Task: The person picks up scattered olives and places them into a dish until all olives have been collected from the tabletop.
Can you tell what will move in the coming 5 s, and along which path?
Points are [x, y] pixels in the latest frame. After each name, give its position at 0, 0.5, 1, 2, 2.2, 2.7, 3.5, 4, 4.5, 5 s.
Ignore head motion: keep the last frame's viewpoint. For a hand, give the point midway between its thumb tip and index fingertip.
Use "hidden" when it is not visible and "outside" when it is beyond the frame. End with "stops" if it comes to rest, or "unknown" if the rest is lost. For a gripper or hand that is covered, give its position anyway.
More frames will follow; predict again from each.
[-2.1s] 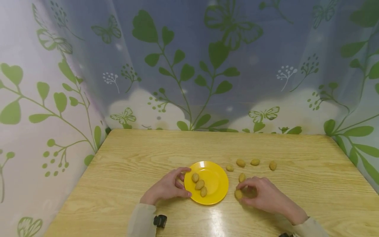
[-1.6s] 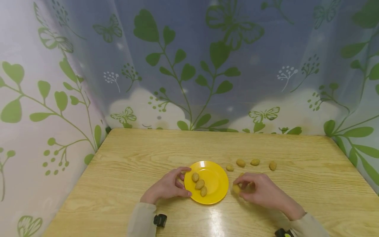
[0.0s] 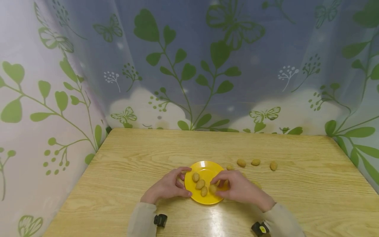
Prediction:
right hand: [213, 186] [210, 187] [210, 187] [220, 183] [224, 182] [234, 179] [248, 177] [252, 180] stops

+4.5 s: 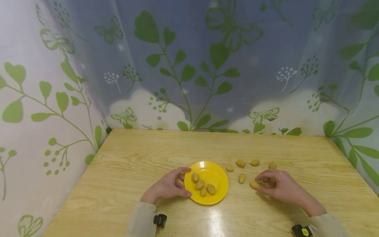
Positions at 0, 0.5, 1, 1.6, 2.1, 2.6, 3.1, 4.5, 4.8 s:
yellow-green olive: [255, 186] [255, 185] [255, 185] [256, 185] [253, 185] [245, 182] [234, 177] [206, 173] [204, 172]
right hand: [253, 182] [252, 183] [252, 182] [252, 183] [249, 181] [243, 180] [233, 175] [207, 171] [205, 170]

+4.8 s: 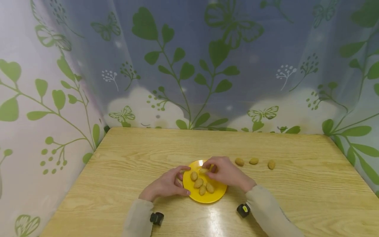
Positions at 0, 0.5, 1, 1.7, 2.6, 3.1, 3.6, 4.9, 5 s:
right hand: [204, 169] [201, 169] [202, 169] [213, 166] [232, 162] [236, 161] [237, 160] [236, 162] [236, 162]

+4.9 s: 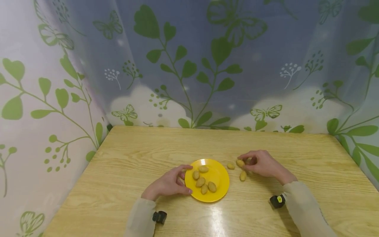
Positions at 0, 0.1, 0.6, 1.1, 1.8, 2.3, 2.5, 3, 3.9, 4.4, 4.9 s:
yellow-green olive: [240, 163] [240, 162] [242, 163] [241, 164] [235, 167] [228, 169] [226, 171] [221, 172] [209, 173] [207, 175] [207, 176]
right hand: [238, 162] [238, 162] [240, 162] [238, 162] [233, 166] [227, 168] [224, 169] [219, 170] [207, 172] stops

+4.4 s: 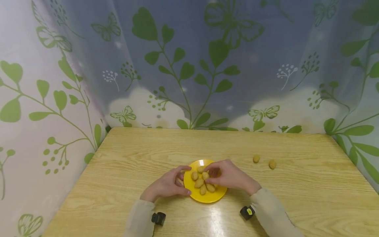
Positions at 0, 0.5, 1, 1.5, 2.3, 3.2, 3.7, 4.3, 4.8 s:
right hand: [204, 175] [204, 174] [210, 171] [222, 167] [234, 168] [236, 173] [235, 174] stops

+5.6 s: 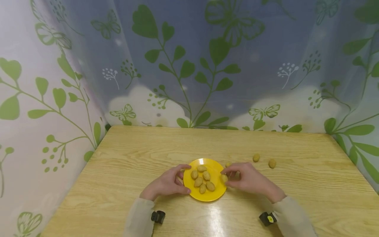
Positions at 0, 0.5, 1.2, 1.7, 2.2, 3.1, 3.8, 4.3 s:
yellow-green olive: [224, 178] [218, 179] [215, 181] stops
right hand: [222, 176] [216, 177] [212, 179] [215, 178] [221, 174] [237, 166] [249, 164] [258, 163]

